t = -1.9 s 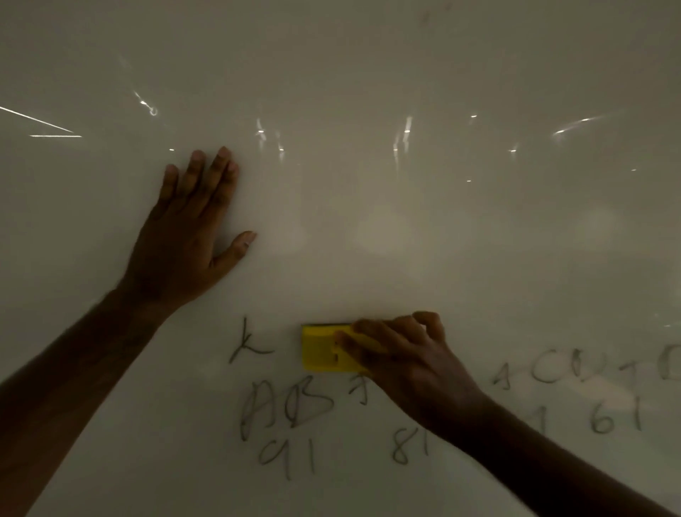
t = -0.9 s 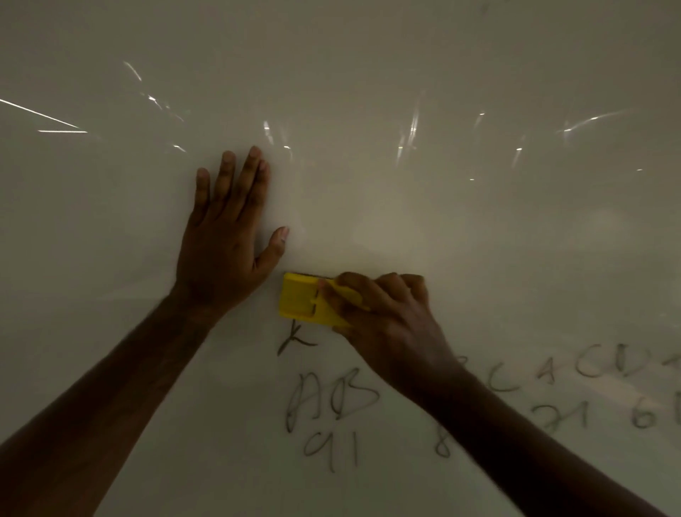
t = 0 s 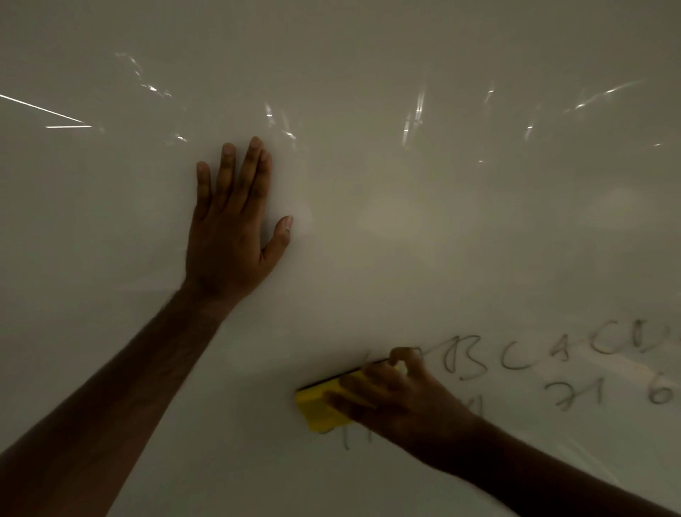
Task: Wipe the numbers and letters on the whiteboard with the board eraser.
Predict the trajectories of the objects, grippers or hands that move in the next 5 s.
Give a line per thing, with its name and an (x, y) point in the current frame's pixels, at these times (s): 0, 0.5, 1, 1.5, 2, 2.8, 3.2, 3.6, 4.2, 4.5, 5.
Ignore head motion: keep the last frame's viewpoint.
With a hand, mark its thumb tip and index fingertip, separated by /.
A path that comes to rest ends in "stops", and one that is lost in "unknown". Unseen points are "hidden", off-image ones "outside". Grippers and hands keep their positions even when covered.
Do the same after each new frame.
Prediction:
yellow board eraser: (343, 398) (310, 385) (387, 321) (456, 293) (522, 351) (574, 300) (638, 337) (634, 349) (676, 354) outside outside
left hand: (282, 210)/(253, 151) (282, 213)/(253, 154) (298, 219)/(260, 163) (353, 245)/(318, 189) (381, 234)/(349, 176) (457, 261)/(435, 201) (478, 259)/(456, 199) (506, 251)/(489, 191) (558, 251)/(537, 191) (573, 249)/(552, 187) (580, 247)/(573, 185)
right hand: (368, 391)/(338, 377) (331, 387)/(303, 372) (405, 335)/(388, 307) (470, 300)/(460, 267) (539, 347)/(523, 323) (583, 320)/(584, 283) (654, 340)/(649, 309) (653, 359)/(648, 329) outside outside outside

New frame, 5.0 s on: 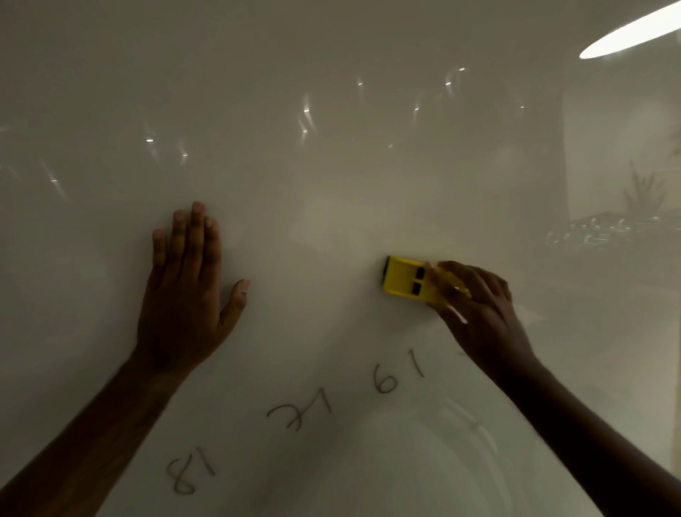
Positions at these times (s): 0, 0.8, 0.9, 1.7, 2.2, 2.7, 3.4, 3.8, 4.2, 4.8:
yellow board eraser: (427, 282) (440, 312) (468, 322) (514, 284) (525, 321) (483, 360) (453, 331) (456, 381) (402, 390) (396, 411)
left hand: (242, 273)/(204, 215) (277, 261)/(245, 205) (280, 262)/(248, 204) (291, 262)/(259, 204) (292, 262)/(259, 205) (291, 263)/(258, 206) (295, 261)/(260, 205) (294, 263)/(260, 205) stops
right hand: (431, 299)/(430, 267) (457, 327)/(451, 299) (477, 334)/(471, 305) (510, 308)/(532, 267) (517, 341)/(537, 302) (484, 378)/(492, 338) (447, 353)/(459, 311) (455, 393)/(460, 353) (416, 407)/(414, 369) (410, 421)/(400, 387)

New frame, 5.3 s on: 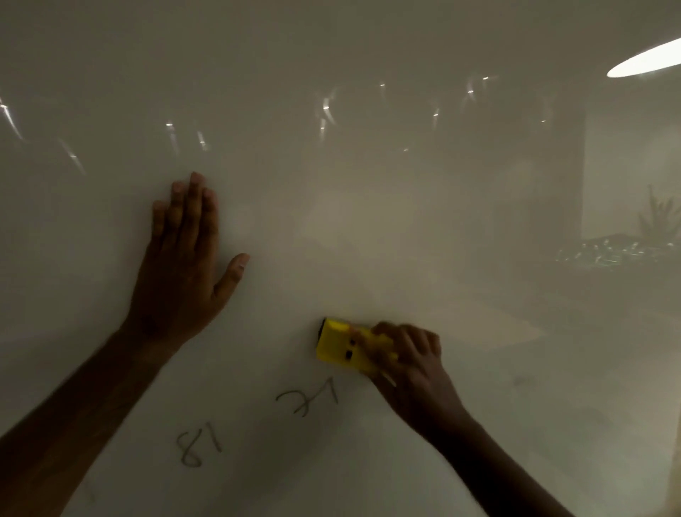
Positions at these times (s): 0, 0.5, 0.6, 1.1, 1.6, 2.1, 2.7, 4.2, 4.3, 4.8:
yellow board eraser: (359, 350) (348, 352) (341, 390) (333, 352) (303, 367) (317, 365) (266, 382) (212, 474) (229, 463) (139, 484)
left hand: (241, 249)/(201, 189) (214, 269)/(172, 210) (210, 272)/(172, 213) (192, 285)/(159, 226) (194, 289)/(159, 229) (122, 306)/(74, 248) (86, 315)/(21, 261) outside outside outside
right hand: (364, 365)/(358, 331) (360, 368)/(343, 339) (359, 396)/(332, 376) (345, 368)/(324, 343) (320, 369)/(295, 344) (324, 367)/(300, 340) (277, 383)/(249, 360) (239, 467)/(193, 463) (252, 452)/(213, 440) (171, 478)/(121, 470)

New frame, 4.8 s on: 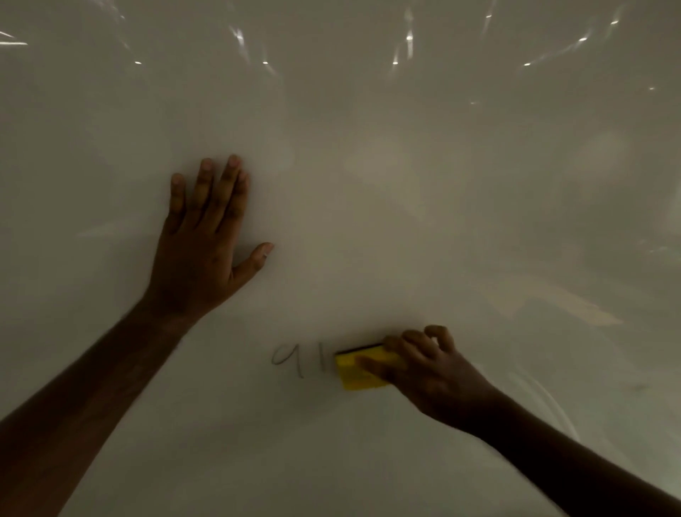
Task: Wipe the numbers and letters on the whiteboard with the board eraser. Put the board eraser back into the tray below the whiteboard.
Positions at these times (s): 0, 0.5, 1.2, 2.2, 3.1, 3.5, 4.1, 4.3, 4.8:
yellow board eraser: (377, 365) (331, 365) (330, 385) (251, 319) (373, 181) (559, 102) (468, 246) (440, 349) outside
left hand: (264, 235)/(231, 169) (246, 246)/(212, 183) (231, 252)/(197, 189) (213, 246)/(195, 191) (221, 254)/(194, 195) (259, 274)/(231, 214) (326, 371)/(295, 304) (351, 406)/(321, 343) outside/(432, 468)
right hand: (396, 366)/(369, 349) (356, 370)/(326, 354) (348, 378)/(315, 371) (267, 322)/(241, 294) (392, 198)/(387, 137) (551, 140)/(599, 73) (471, 284)/(478, 239) (457, 378)/(445, 333) outside/(544, 510)

